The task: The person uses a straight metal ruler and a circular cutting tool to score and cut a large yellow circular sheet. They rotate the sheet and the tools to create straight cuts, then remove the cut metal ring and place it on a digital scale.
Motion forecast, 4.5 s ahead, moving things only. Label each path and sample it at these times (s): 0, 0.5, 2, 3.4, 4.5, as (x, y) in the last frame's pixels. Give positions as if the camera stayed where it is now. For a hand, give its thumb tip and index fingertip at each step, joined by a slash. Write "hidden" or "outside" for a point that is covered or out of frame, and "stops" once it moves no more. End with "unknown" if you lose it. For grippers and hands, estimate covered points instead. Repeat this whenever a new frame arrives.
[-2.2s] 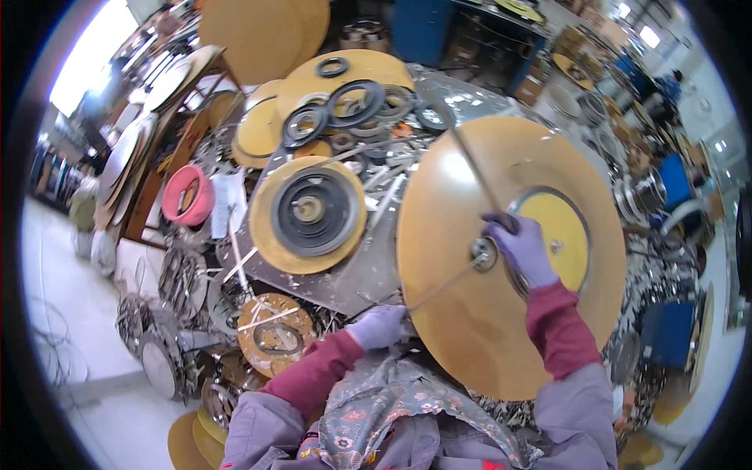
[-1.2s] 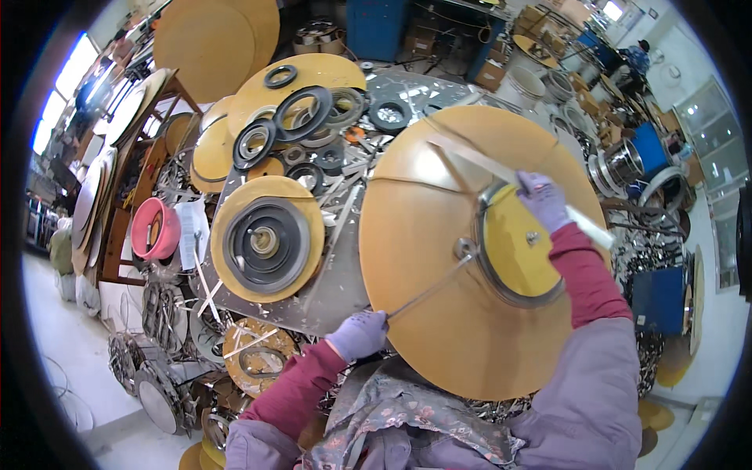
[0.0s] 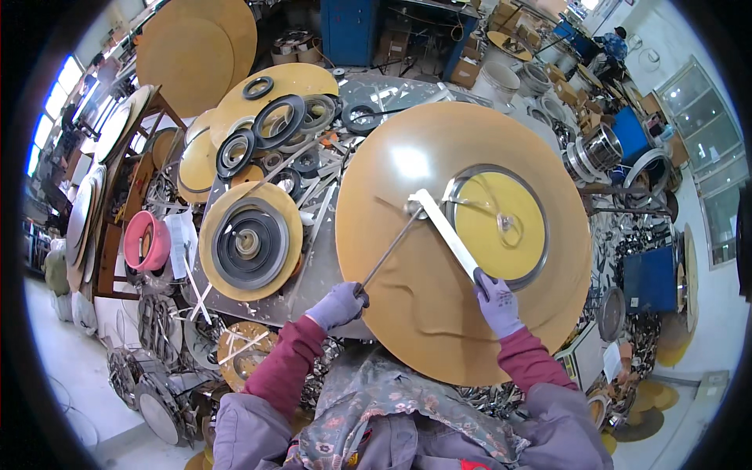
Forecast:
flat metal ruler: (468, 264) (378, 163) (625, 223) (491, 211) (249, 173)
hooked metal rod: (388, 253) (405, 278) (391, 268) (402, 267) (400, 303)
small metal strip coil: (417, 208) (435, 230) (430, 227) (431, 221) hidden
long thin metal strip: (429, 323) (455, 155) (408, 169) (432, 260) (346, 268)
left hand: (364, 298)/(361, 303) (380, 321)/(374, 319) (356, 305)/(351, 305) (364, 306)/(362, 305) (381, 340)/(379, 333)
right hand: (478, 290)/(482, 270) (375, 172)/(375, 160) (611, 227)/(612, 220) (491, 228)/(497, 220) (265, 176)/(262, 173)

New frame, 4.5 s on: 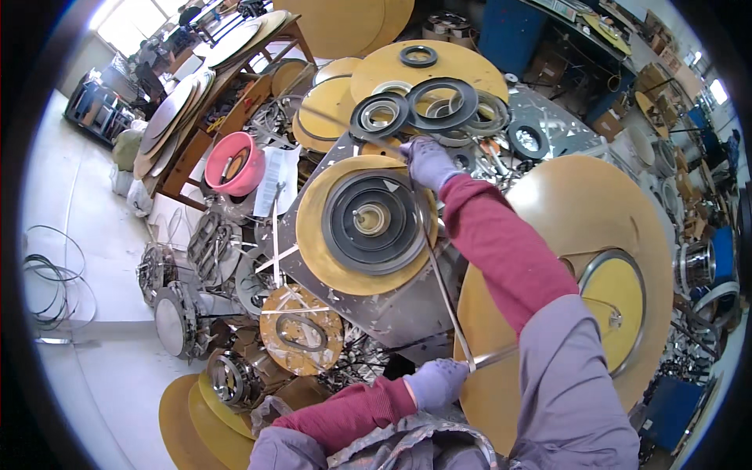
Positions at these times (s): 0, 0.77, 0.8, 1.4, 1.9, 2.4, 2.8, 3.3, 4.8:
flat metal ruler: (388, 147) (650, 384) (636, 412) outside outside outside (607, 421) (551, 392) (609, 302)
hooked metal rod: (493, 356) (494, 335) (491, 333) (503, 286) (502, 285) (501, 285) (507, 292) (503, 301) (525, 298)
small metal strip coil: hidden (545, 308) (544, 304) (560, 268) (558, 270) (559, 271) (564, 277) (557, 282) (572, 271)
long thin metal strip: (441, 282) (520, 215) (520, 207) (595, 405) (610, 416) (623, 415) (619, 397) (563, 228) (563, 228)
left hand: (457, 384)/(458, 375) (437, 364)/(433, 359) (435, 363)/(432, 358) (452, 309)/(443, 310) (449, 309)/(442, 308) (448, 312)/(442, 314) (457, 315)/(447, 315) (454, 329)/(447, 326) (478, 331)/(469, 329)
right hand: (406, 158)/(402, 153) (639, 376)/(639, 377) (630, 401)/(629, 403) outside outside outside (603, 440)/(596, 435) (547, 422)/(544, 407) (598, 329)/(604, 320)

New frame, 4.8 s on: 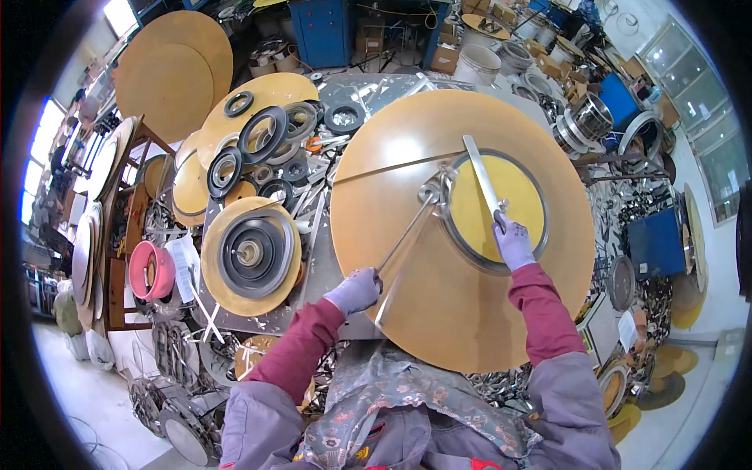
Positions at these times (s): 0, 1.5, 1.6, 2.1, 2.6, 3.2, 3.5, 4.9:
hooked metal rod: (403, 239) (400, 268) (400, 268) (405, 274) (404, 277) (408, 282) (409, 283) (415, 287)
small metal strip coil: (430, 194) (433, 225) (432, 226) (436, 230) (436, 233) (440, 237) (441, 239) (445, 246)
left hand: (380, 287)/(375, 290) (369, 313)/(367, 317) (370, 314)/(367, 317) (375, 321)/(373, 320) (376, 322)/(372, 320) (376, 326)/(372, 326) (377, 327)/(372, 326) (380, 332)/(378, 326)

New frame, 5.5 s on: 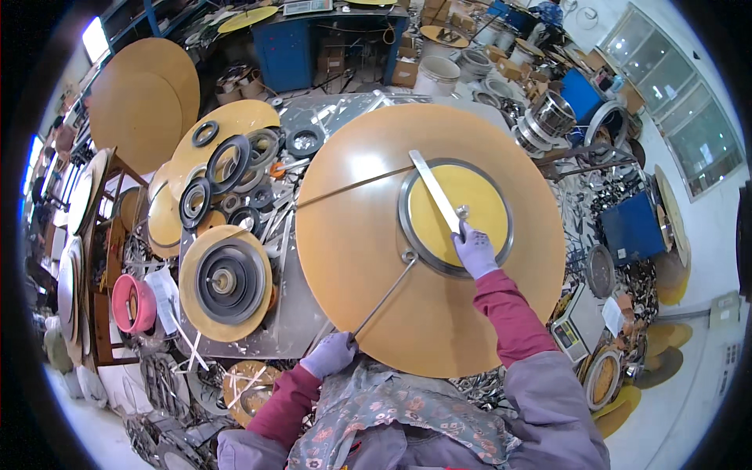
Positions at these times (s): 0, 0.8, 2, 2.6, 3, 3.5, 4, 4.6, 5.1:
flat metal ruler: (447, 209) (447, 210) (449, 209) (451, 209) (448, 208) (445, 207) (353, 315) (487, 332) (501, 331)
hooked metal rod: (383, 300) (384, 300) (388, 304) (386, 306) (386, 303) (388, 301) (388, 283) (365, 281) (366, 292)
small metal strip coil: (409, 256) (412, 256) (417, 261) (412, 262) (411, 260) (409, 257) (399, 242) (384, 230) (391, 243)
left hand: (356, 345)/(351, 344) (354, 344)/(350, 343) (359, 345)/(352, 345) (354, 346)/(350, 346) (356, 346)/(352, 345) (359, 346)/(355, 344) (358, 340)/(356, 332) (342, 327)/(340, 328) (342, 337)/(339, 334)
right hand: (455, 235)/(463, 229) (455, 235)/(463, 225) (456, 233)/(464, 227) (456, 230)/(464, 227) (454, 232)/(462, 226) (451, 232)/(459, 223) (335, 310)/(337, 315) (492, 365)/(495, 347) (506, 364)/(510, 347)

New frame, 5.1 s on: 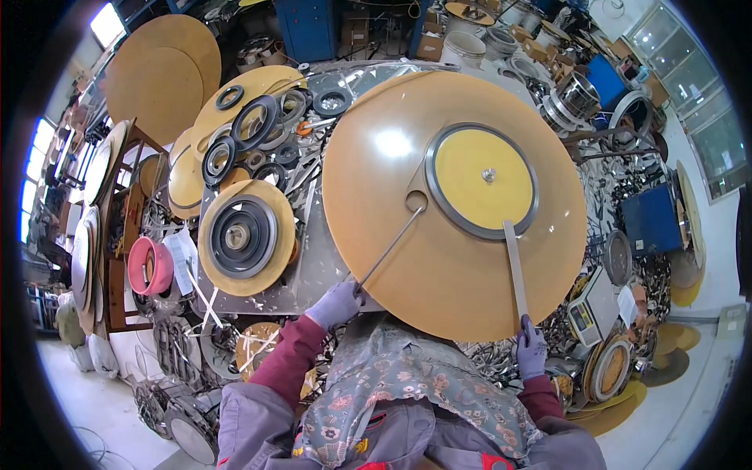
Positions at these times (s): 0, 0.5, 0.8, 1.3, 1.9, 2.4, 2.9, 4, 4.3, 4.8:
flat metal ruler: (521, 300) (539, 278) (528, 277) (536, 257) (545, 206) (541, 199) (533, 188) (559, 193) stops
hooked metal rod: (389, 248) (289, 309) (309, 279) stops
small metal strip coil: (416, 201) (316, 227) (316, 227) (316, 227) hidden hidden hidden hidden hidden hidden
left hand: (361, 294)/(359, 292) (289, 359)/(284, 355) (318, 303)/(305, 286) (429, 208)/(419, 183) (431, 219)/(420, 195) (448, 237)/(432, 213) (432, 219)/(425, 193) (422, 204)/(417, 181) (436, 221)/(432, 198) (452, 251)/(459, 237)
right hand: (523, 334)/(529, 317) (538, 288)/(535, 285) (528, 278)/(527, 274) (538, 273)/(536, 266) (551, 236)/(555, 221) (552, 231)/(553, 214) (550, 224)/(550, 208) (557, 311)/(557, 306) (526, 339)/(525, 334) (530, 387)/(530, 384)

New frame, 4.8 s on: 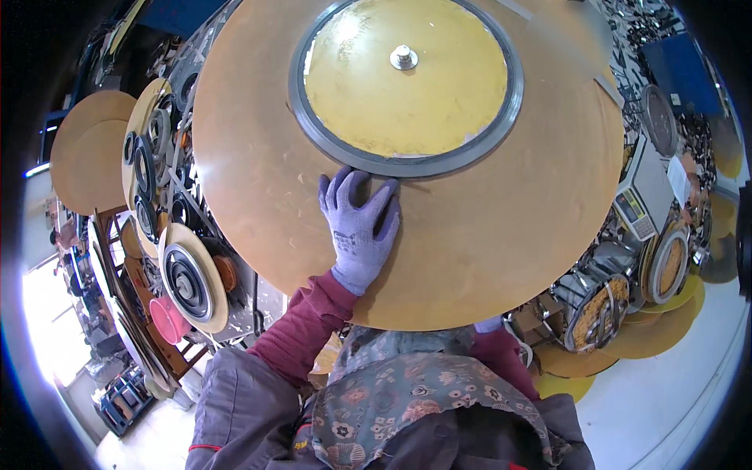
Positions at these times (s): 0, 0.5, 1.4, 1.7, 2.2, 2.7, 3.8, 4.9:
welding pen with cable: hidden hidden (453, 237) (448, 240) (452, 242) (496, 229) hidden hidden
left hand: (389, 207)/(390, 184) (393, 211)/(398, 184) (393, 213)/(398, 184) (392, 214)/(398, 184) (392, 214)/(398, 184) (387, 213)/(390, 186) (343, 213)/(318, 187) (588, 46)/outside
right hand: (566, 336)/(567, 329) (539, 321)/(537, 319) (462, 251)/(446, 251) (457, 255)/(443, 252) (460, 258)/(446, 251) (508, 245)/(492, 240) (626, 238)/(622, 229) (687, 237)/(690, 214)

